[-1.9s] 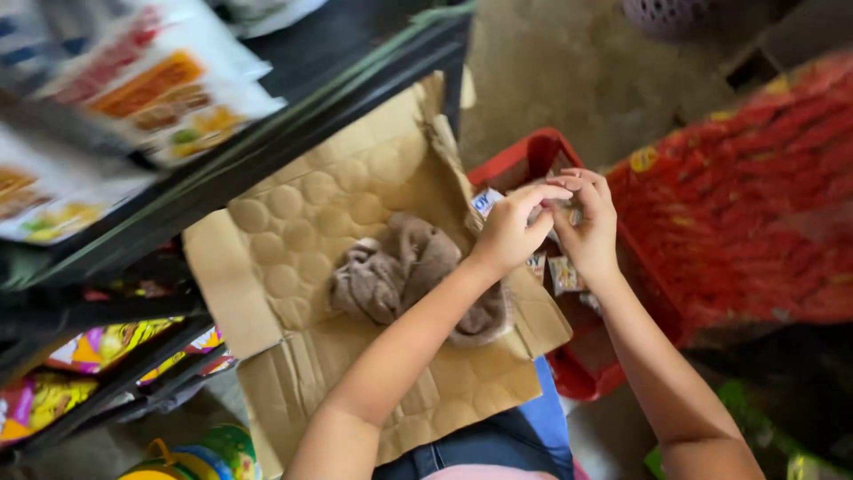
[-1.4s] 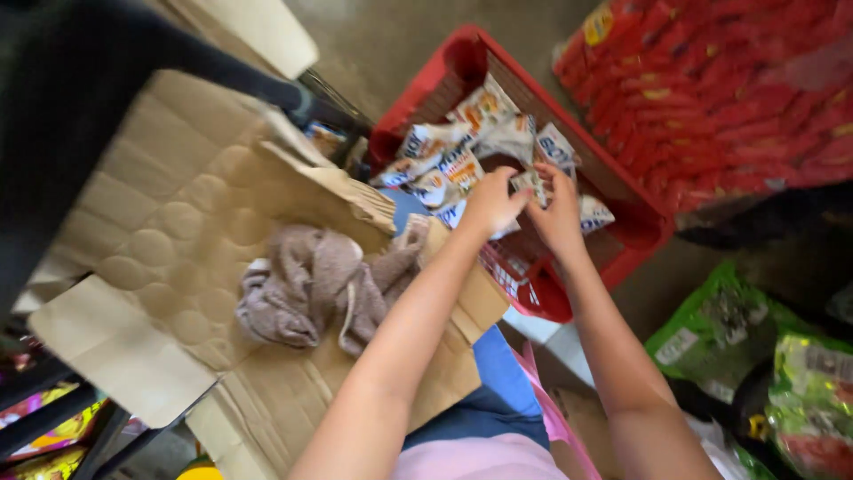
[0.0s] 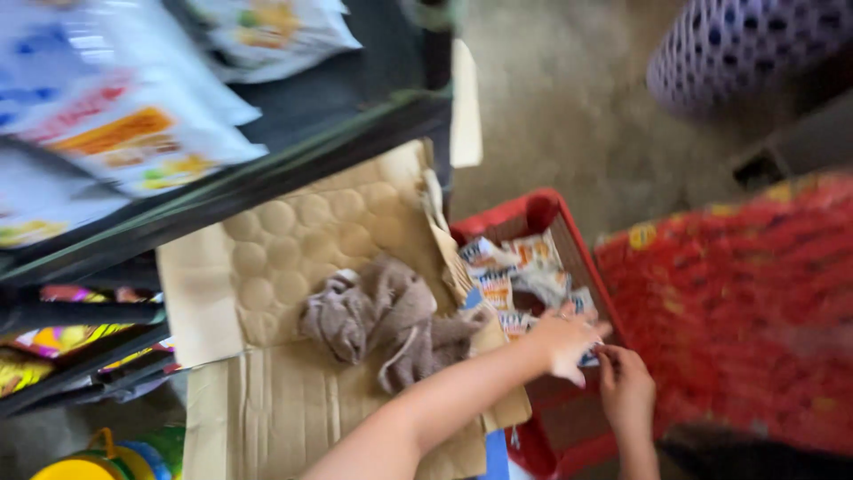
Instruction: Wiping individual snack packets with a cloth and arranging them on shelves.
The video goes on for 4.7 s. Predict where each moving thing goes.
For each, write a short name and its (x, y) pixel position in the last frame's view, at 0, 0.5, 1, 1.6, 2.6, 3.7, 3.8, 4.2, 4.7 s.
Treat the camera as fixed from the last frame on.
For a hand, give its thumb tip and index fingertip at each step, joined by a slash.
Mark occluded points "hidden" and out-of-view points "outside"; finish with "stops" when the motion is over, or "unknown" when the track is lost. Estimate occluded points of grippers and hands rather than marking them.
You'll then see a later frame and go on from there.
white Boy Bawang snack packet: (586, 352) (482, 388) (351, 439) (325, 369) (283, 385) (283, 329) (295, 316) (278, 321) (309, 310)
brown cloth: (384, 321) (384, 321) (384, 321) (384, 321) (407, 339) (363, 320) (371, 314) (371, 306) (398, 302)
left hand: (573, 383)/(603, 330) (508, 385)/(507, 336) (354, 394)/(362, 366) (328, 383)/(322, 321) (276, 380)/(289, 343) (321, 326)/(310, 297) (325, 320)/(316, 299) (335, 338)/(314, 301) (345, 338)/(321, 301)
right hand: (604, 361)/(605, 351) (528, 365)/(519, 352) (397, 451)/(399, 326) (377, 379)/(387, 315) (358, 335)/(348, 287) (288, 328)/(293, 284) (299, 305)/(309, 268) (285, 303)/(305, 276) (328, 268)/(351, 252)

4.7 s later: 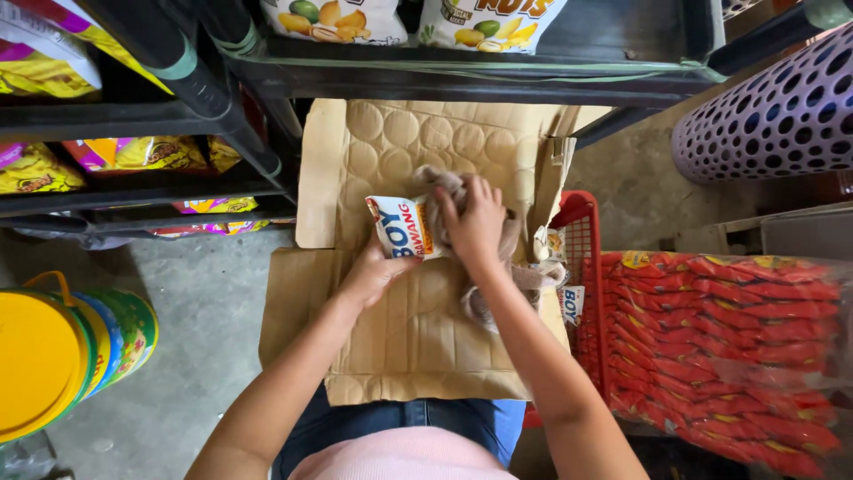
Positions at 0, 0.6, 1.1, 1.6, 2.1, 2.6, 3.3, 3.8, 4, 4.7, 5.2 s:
white Boy Bawang snack packet: (409, 227) (393, 227) (391, 229) (411, 228) (413, 229) (415, 231) (414, 213) (436, 228) (464, 266) (412, 276) (400, 262)
brown cloth: (488, 243) (474, 242) (474, 246) (488, 239) (469, 249) (488, 241) (474, 266) (512, 268) (541, 271) (501, 270) (483, 257)
left hand: (422, 263)/(400, 223) (430, 268)/(405, 215) (411, 272)/(400, 221) (428, 268)/(407, 226) (425, 269)/(406, 223) (415, 249)/(399, 222) (378, 218)/(398, 213) (427, 256)/(415, 227) (420, 273)/(461, 258) (419, 262)/(400, 241) (387, 249)/(394, 246)
right hand: (435, 192)/(458, 183) (402, 207)/(427, 189) (385, 223)/(413, 199) (433, 191)/(459, 186) (378, 241)/(399, 208) (439, 198)/(464, 188) (395, 263)/(410, 233) (492, 228)/(508, 208) (549, 222)/(554, 200) (433, 258)/(445, 230) (411, 236)/(433, 219)

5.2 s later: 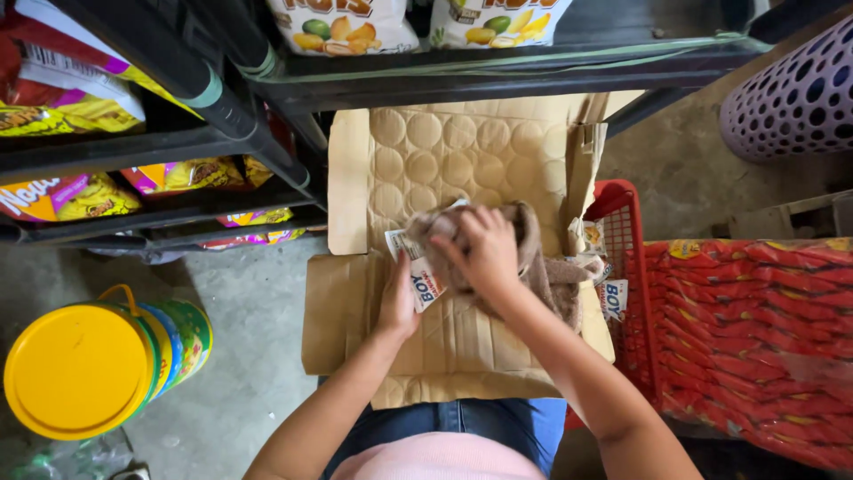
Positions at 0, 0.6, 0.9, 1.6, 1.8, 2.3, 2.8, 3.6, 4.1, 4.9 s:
white Boy Bawang snack packet: (422, 265) (425, 234) (413, 262) (411, 274) (417, 261) (419, 232) (410, 250) (423, 256) (418, 226) (409, 256)
brown cloth: (504, 260) (490, 271) (496, 254) (490, 264) (501, 249) (478, 268) (502, 245) (498, 236) (486, 263) (499, 249)
left hand: (409, 254)/(417, 250) (392, 255)/(413, 252) (389, 245)/(405, 240) (385, 261)/(409, 254) (383, 240)/(399, 230) (383, 260)/(400, 269) (374, 240)/(394, 222) (394, 237)/(402, 221) (384, 234)/(402, 243) (377, 239)/(392, 233)
right hand: (431, 240)/(453, 222) (402, 271)/(419, 246) (428, 218)/(454, 210) (399, 249)/(422, 231) (432, 207)/(456, 198) (378, 278)/(397, 247) (443, 209)/(470, 205) (432, 198)/(458, 185) (404, 273)/(422, 249) (426, 223)/(452, 211)

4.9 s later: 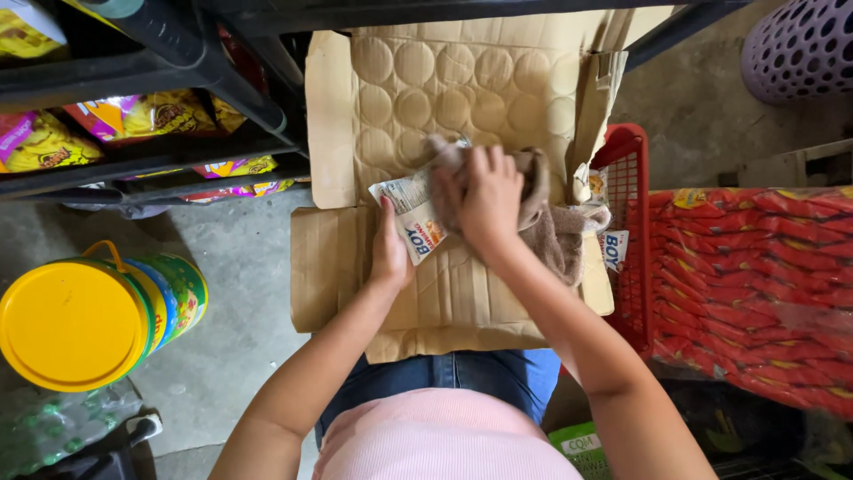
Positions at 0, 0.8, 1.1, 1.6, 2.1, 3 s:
white Boy Bawang snack packet: (418, 211) (426, 215) (437, 185) (428, 209) (448, 168) (432, 211)
brown cloth: (517, 207) (516, 202) (498, 230) (525, 220) (498, 224) (522, 194)
left hand: (384, 192)/(400, 185) (388, 193)/(400, 190) (400, 206)/(422, 204) (389, 197)/(407, 188) (384, 202)/(411, 198) (401, 202)/(403, 195)
right hand: (439, 175)/(468, 163) (449, 161)/(480, 159) (396, 240)/(411, 210) (468, 191)/(494, 190) (399, 218)/(421, 192) (484, 144)/(501, 129)

